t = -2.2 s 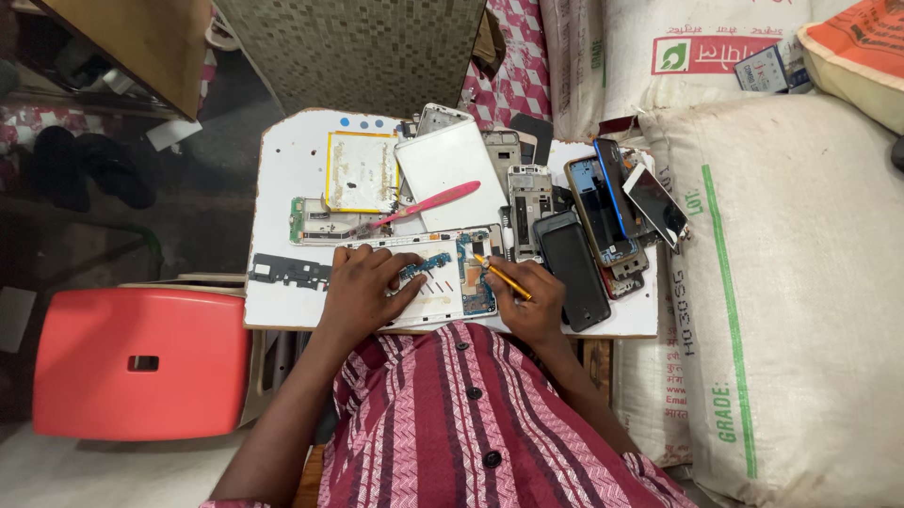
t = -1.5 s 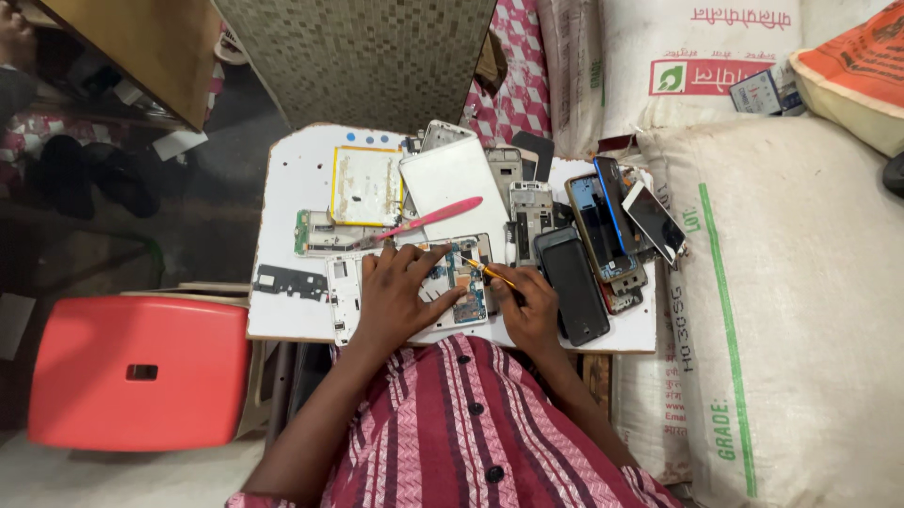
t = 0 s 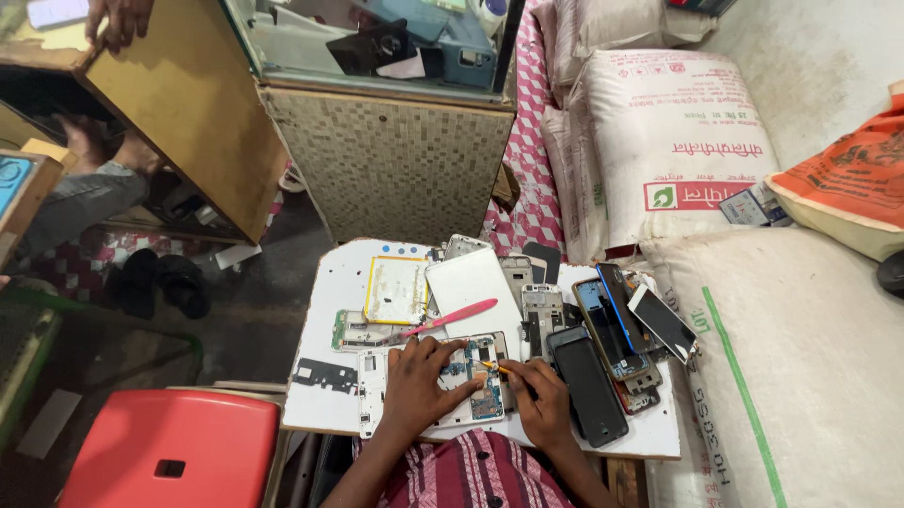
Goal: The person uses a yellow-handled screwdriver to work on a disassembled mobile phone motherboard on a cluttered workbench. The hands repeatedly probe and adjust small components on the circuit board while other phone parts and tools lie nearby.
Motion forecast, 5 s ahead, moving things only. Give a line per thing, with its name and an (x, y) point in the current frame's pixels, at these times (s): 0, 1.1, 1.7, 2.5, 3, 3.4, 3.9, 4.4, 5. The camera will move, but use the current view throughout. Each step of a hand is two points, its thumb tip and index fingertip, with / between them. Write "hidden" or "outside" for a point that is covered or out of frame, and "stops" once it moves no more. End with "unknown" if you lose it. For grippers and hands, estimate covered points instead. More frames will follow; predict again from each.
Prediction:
yellow-handled screwdriver: (503, 370) (499, 359) (500, 370) (502, 378) (511, 387) (511, 386) (509, 381) (535, 399) (525, 378)
left hand: (482, 385)/(462, 344) (479, 384)/(460, 342) (479, 386)/(459, 344) (481, 386)/(460, 344) (487, 416)/(460, 345) (491, 424)/(464, 354) (486, 410)/(461, 346) (485, 402)/(458, 346) (477, 386)/(457, 344)
right hand: (513, 375)/(503, 359) (516, 370)/(505, 356) (520, 377)/(509, 366) (521, 380)/(510, 374) (521, 381)/(512, 378) (525, 386)/(517, 381) (518, 382)/(518, 370) (535, 397)/(536, 392) (542, 386)/(534, 379)

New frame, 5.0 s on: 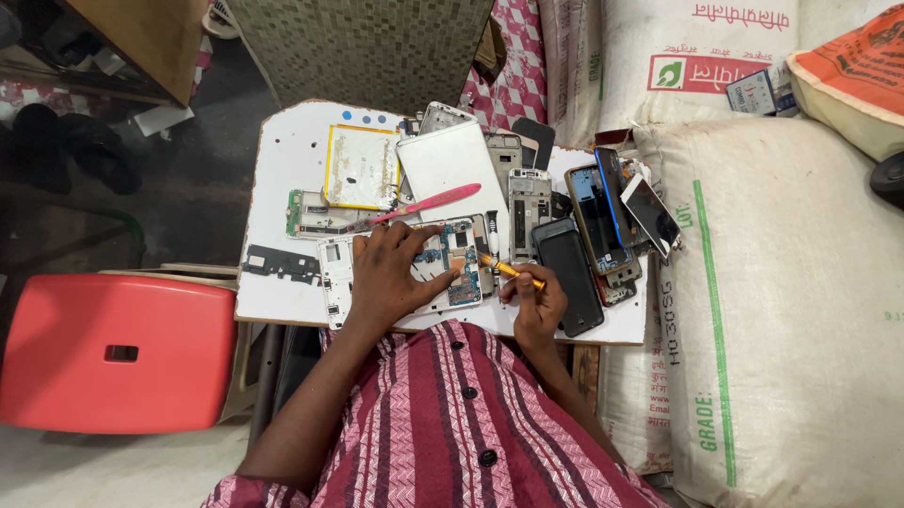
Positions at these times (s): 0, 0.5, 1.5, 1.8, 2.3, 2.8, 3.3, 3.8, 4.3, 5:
yellow-handled screwdriver: (507, 270) (478, 268) (471, 264) (476, 262) (486, 313) (464, 296) (465, 272) stops
opened white device chassis with blue motherboard: (405, 272) (407, 272) (408, 274) (402, 276) (421, 335) (391, 320) (386, 299) (383, 288) (382, 293) (388, 286)
left hand: (456, 277)/(436, 231) (458, 275)/(437, 231) (459, 277)/(438, 233) (454, 279)/(429, 236) (468, 333)/(446, 293) (438, 314)/(415, 274) (440, 300)/(422, 255) (438, 292)/(421, 247) (436, 294)/(417, 246) (442, 287)/(423, 236)
right hand: (525, 278)/(516, 271) (471, 288)/(469, 270) (476, 284)/(472, 272) (489, 274)/(483, 250) (501, 323)/(492, 306) (472, 303)/(467, 287) (475, 285)/(472, 266) (472, 279)/(468, 261) (465, 278)/(463, 261) (474, 273)/(467, 256)

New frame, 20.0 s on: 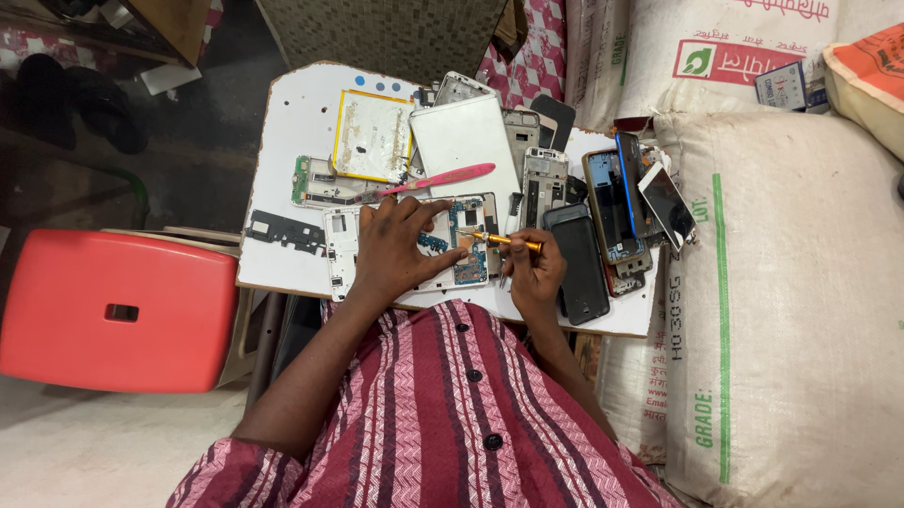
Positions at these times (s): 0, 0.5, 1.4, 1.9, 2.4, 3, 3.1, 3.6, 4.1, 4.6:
yellow-handled screwdriver: (506, 241) (502, 243) (504, 244) (490, 257) (488, 259) (488, 259) (489, 261) (487, 260) (487, 260) (479, 262)
right hand: (516, 243)/(515, 238) (513, 245)/(512, 240) (513, 247)/(513, 243) (494, 261)/(503, 256) (488, 267)/(499, 262) (489, 267)/(499, 261) (490, 267)/(500, 263) (488, 268)/(498, 264) (486, 267)/(498, 263) (471, 265)/(477, 256)

